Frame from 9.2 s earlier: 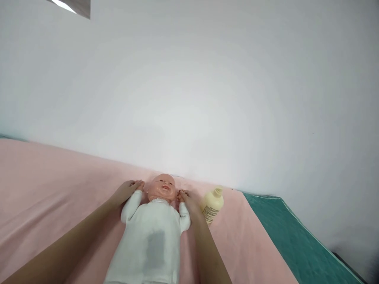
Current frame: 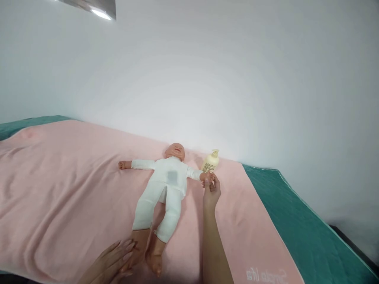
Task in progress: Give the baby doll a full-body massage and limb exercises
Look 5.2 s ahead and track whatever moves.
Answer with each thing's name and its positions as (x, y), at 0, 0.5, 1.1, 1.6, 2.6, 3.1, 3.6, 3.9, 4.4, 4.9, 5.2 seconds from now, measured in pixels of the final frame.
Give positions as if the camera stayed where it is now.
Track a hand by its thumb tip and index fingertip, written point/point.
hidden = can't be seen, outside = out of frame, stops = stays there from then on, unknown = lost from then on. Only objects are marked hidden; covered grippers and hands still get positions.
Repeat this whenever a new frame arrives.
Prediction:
left hand: (123, 269)/(129, 257) (147, 201)/(148, 190) (120, 266)/(129, 252) unknown
right hand: (207, 178)/(211, 172) (179, 186)/(174, 177) (214, 179)/(213, 182) (208, 178)/(212, 175) (211, 178)/(212, 176) (212, 181)/(212, 180) (189, 180)/(191, 173) (180, 185)/(177, 177) (212, 180)/(210, 182) (211, 180)/(212, 180) (189, 183)/(190, 173)

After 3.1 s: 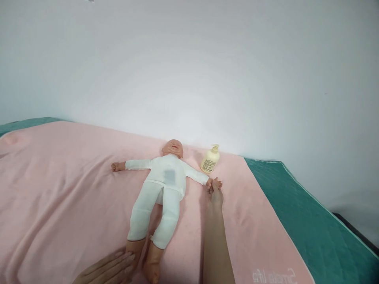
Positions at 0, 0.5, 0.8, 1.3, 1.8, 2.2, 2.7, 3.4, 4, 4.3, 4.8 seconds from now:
right hand: (213, 179)/(214, 177) (187, 180)/(189, 172) (179, 186)/(174, 177) (212, 177)/(211, 179) (211, 178)/(213, 178) (188, 183)/(188, 173) (192, 181)/(193, 172) (213, 179)/(212, 180) (184, 184)/(183, 176) (181, 184)/(178, 176) (211, 179)/(213, 177)

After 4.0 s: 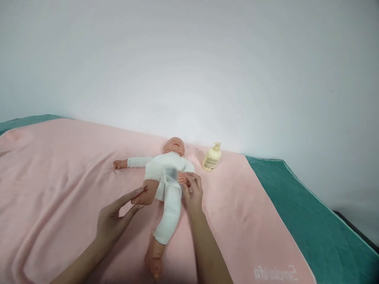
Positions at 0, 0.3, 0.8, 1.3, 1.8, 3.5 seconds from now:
left hand: (141, 203)/(139, 189) (150, 192)/(148, 181) (127, 246)/(134, 230) (122, 272)/(130, 251) (132, 233)/(133, 217) (123, 267)/(130, 248)
right hand: (186, 181)/(184, 173) (183, 182)/(179, 173) (212, 176)/(214, 175) (212, 179)/(212, 179) (188, 181)/(188, 173) (205, 176)/(210, 170)

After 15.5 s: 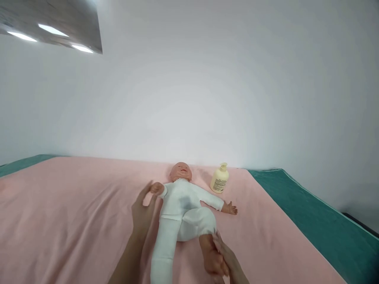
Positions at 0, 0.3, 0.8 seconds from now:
left hand: (155, 193)/(153, 183) (132, 191)/(129, 191) (144, 191)/(138, 187)
right hand: (208, 250)/(211, 224) (178, 176)/(179, 165) (183, 183)/(180, 177)

